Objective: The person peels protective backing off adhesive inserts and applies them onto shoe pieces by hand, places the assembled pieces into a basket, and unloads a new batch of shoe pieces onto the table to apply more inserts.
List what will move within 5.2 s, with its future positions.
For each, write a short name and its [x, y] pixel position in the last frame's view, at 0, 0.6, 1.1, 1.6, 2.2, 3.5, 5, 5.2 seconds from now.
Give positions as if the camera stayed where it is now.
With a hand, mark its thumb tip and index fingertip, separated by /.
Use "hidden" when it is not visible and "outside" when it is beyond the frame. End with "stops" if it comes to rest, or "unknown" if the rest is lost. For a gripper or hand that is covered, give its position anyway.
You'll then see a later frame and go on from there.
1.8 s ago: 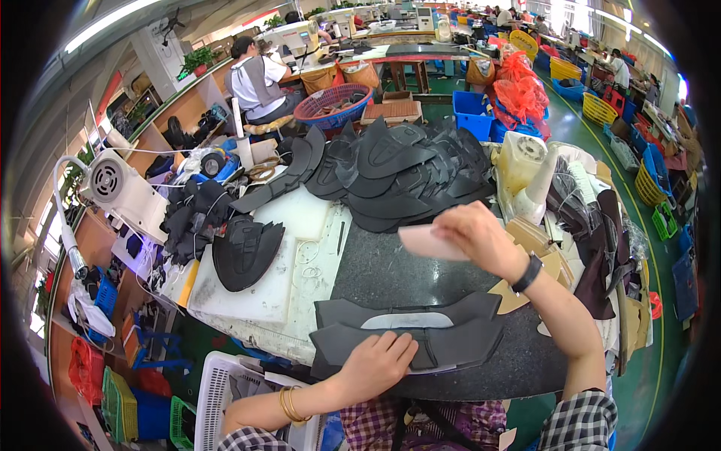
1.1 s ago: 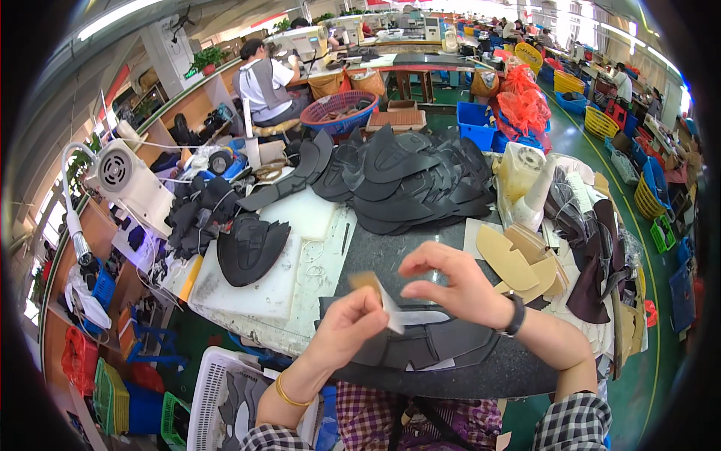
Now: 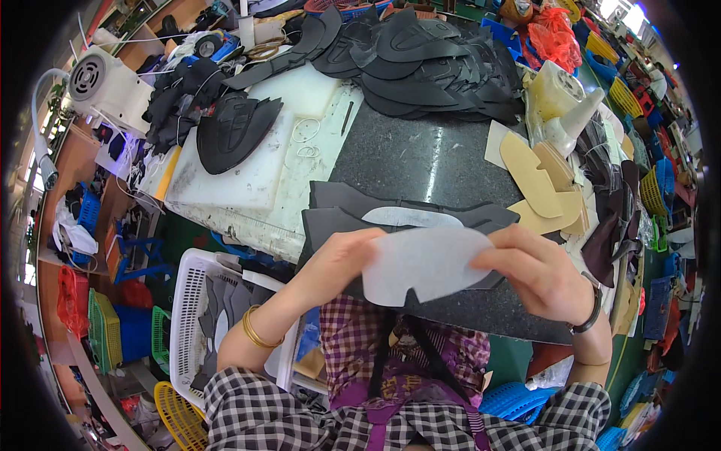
white notched adhesive insert: [426, 264] [418, 259] [400, 260] [450, 273] stops
white notched adhesive insert: [530, 175] [530, 175] [530, 175] [527, 169] [532, 177] [464, 115] [462, 191] [455, 190]
tan backing paper: hidden hidden hidden hidden hidden hidden [445, 206] [408, 197]
dark grey winged shoe piece: [287, 60] [287, 60] [287, 60] [309, 40] [443, 232] [418, 256] stops
left hand: [367, 225]/[391, 234] [406, 251]/[376, 247] [338, 123]/[337, 111] [279, 73]/[280, 63] [398, 272]/[419, 244] [449, 135]/[443, 108] [456, 201]/[442, 214] [369, 194]/[376, 211]
right hand: [508, 277]/[480, 260] [465, 269]/[454, 254] [436, 290]/[421, 273] [531, 173]/[535, 161] [520, 154]/[523, 137] [474, 125]/[476, 119] [471, 194]/[459, 184] [496, 172]/[482, 179]

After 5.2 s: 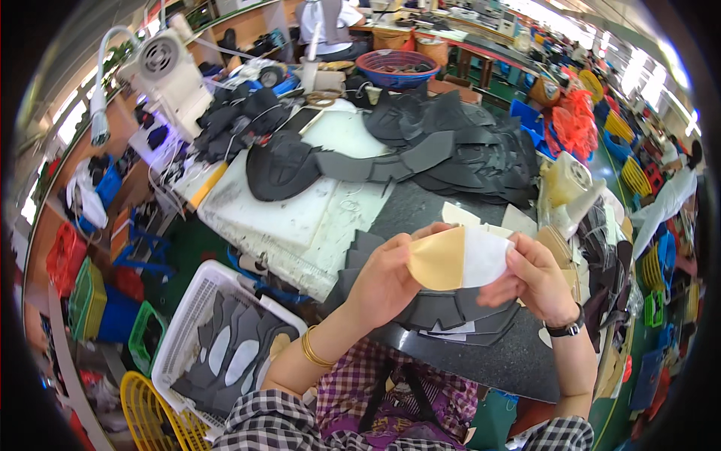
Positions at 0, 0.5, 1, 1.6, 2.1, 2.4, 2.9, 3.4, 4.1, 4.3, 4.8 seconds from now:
white notched adhesive insert: [482, 257] [483, 301] [469, 296] [450, 292] [453, 298] [465, 308] [468, 319] [446, 296] [443, 311] stops
tan backing paper: [436, 259] [368, 384] stops
left hand: [418, 250]/[421, 264] [385, 369]/[388, 357] [454, 283]/[457, 273] [449, 281]/[459, 269] [448, 283]/[457, 270] [405, 260]/[416, 264] [441, 326]/[440, 301] [425, 298]/[407, 302] [421, 311]/[401, 295] [436, 336]/[445, 312] [426, 359]/[454, 325]
right hand: [513, 247]/[501, 251] [529, 281]/[527, 293] [517, 291]/[508, 299] [458, 290]/[458, 281] [457, 297]/[460, 287] [470, 308]/[467, 306] [470, 303]/[459, 315] [479, 292]/[484, 298] [466, 312]/[484, 313] [468, 312]/[487, 308] [484, 243]/[488, 227]

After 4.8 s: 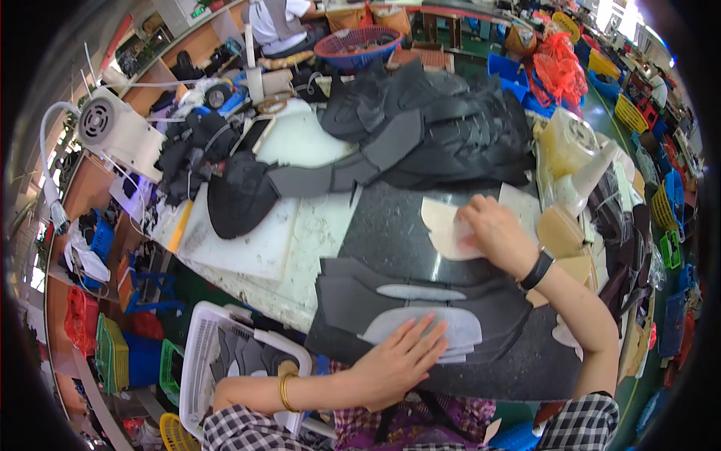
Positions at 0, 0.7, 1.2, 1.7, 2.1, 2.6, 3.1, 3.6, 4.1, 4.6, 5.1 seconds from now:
white notched adhesive insert: [426, 329] [431, 310] stops
white notched adhesive insert: [460, 239] [485, 219] [472, 349] [458, 360] [413, 311] [403, 333] [437, 348] [432, 370] [427, 370] [438, 377] [430, 364]
tan backing paper: hidden hidden hidden hidden [393, 275] [343, 327] hidden hidden hidden hidden hidden
dark grey winged shoe piece: [354, 169] [358, 129] [436, 360] stops
left hand: [421, 378]/[445, 341] [347, 186]/[345, 178] [426, 336]/[417, 333] [426, 356]/[417, 360] [421, 307]/[412, 312] [303, 341]/[325, 315] [408, 360]/[396, 340] [415, 346]/[424, 325] [400, 324]/[410, 319] [405, 376]/[401, 366] [413, 353]/[392, 343]
right hand: [471, 237]/[472, 219] [487, 211]/[491, 208] [468, 317]/[468, 309] [435, 321]/[432, 309] [447, 301]/[445, 284] [497, 292]/[497, 299] [504, 341]/[497, 334] [442, 350]/[443, 339] [442, 356]/[444, 341] [457, 350]/[451, 351] [456, 371]/[465, 352]

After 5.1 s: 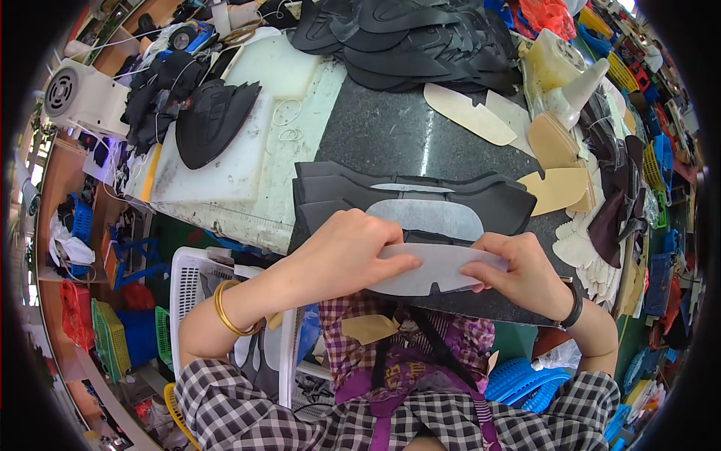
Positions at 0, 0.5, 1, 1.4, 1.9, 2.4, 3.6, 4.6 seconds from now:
dark shoe piece with white insert: [411, 187] [411, 187] [416, 187] [398, 186] [428, 183] [438, 250] [419, 230] [423, 280]
left hand: [411, 262]/[385, 253] [403, 264]/[373, 245] [409, 250]/[392, 195] [393, 267]/[385, 206] [406, 192]/[400, 155] [412, 223]/[423, 220] [396, 223]/[380, 161] [413, 317]/[416, 309]
right hand: [462, 282]/[468, 261] [449, 273]/[472, 274] [431, 213]/[440, 181] [418, 228]/[417, 184] [432, 195]/[439, 159] [441, 196]/[443, 186] [427, 219]/[432, 209] [431, 285]/[446, 282]

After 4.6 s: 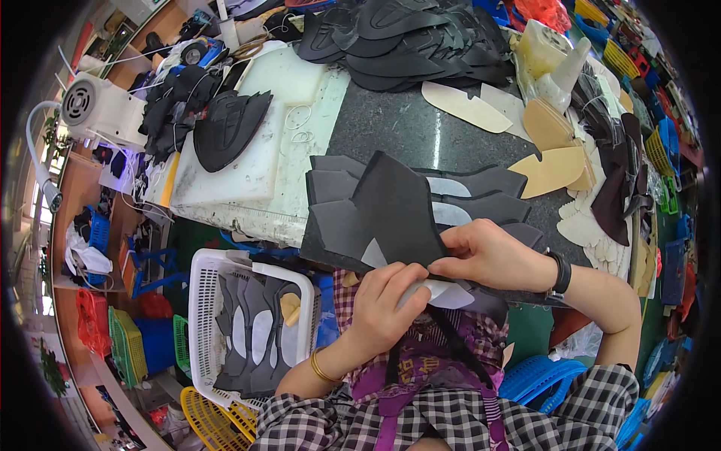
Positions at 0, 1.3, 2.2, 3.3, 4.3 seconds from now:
tan backing paper: [291, 308] [291, 308] [291, 308] [291, 308] [305, 283]
dark shoe piece with white insert: [428, 257] [427, 294] [437, 243] [454, 235] hidden
left hand: [422, 298]/[424, 287] [429, 305]/[433, 289] [430, 223]/[427, 176] [452, 236]/[437, 202] [265, 419]/[264, 420]
right hand: [436, 262]/[452, 261] [449, 306]/[457, 291] [454, 237]/[452, 201] [433, 191]/[423, 177] [301, 295]/[300, 288]

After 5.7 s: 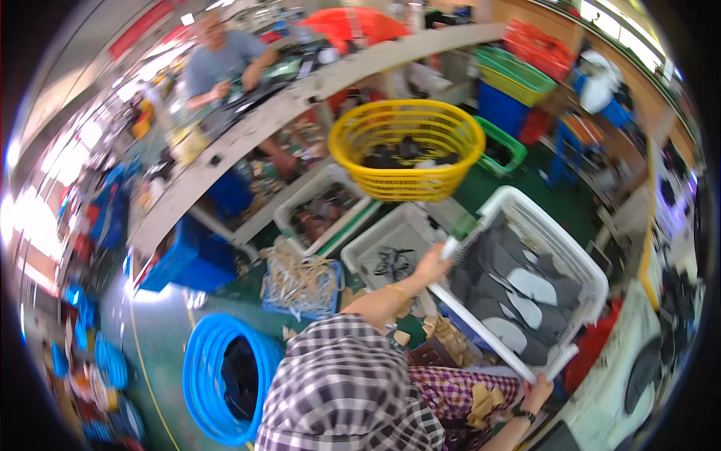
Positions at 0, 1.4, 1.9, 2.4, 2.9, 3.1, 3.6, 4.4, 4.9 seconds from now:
white plastic basket of assembled pieces: [518, 284] [336, 261] [320, 292] [326, 308] [332, 290] [344, 280] [362, 264] [396, 245] [401, 242]
bunch of dark fabric strips: [394, 263] [394, 263] [394, 263] [404, 258] [451, 178] [501, 140] [517, 50] hidden hidden
left hand: [456, 260]/[453, 247] [266, 331]/[269, 313] [277, 355]/[272, 345] [278, 354]/[271, 348] [313, 309]/[312, 301] [326, 296]/[326, 288] [367, 285]/[365, 281] [369, 300]/[359, 293] [373, 281]/[372, 279]
right hand: [545, 375]/[548, 374] [411, 271]/[419, 270] [415, 267]/[414, 264] [399, 270]/[403, 269] [477, 170]/[478, 176] [522, 88]/[524, 88] [528, 74]/[526, 65] [538, 151]/[534, 134] [466, 290]/[447, 296]

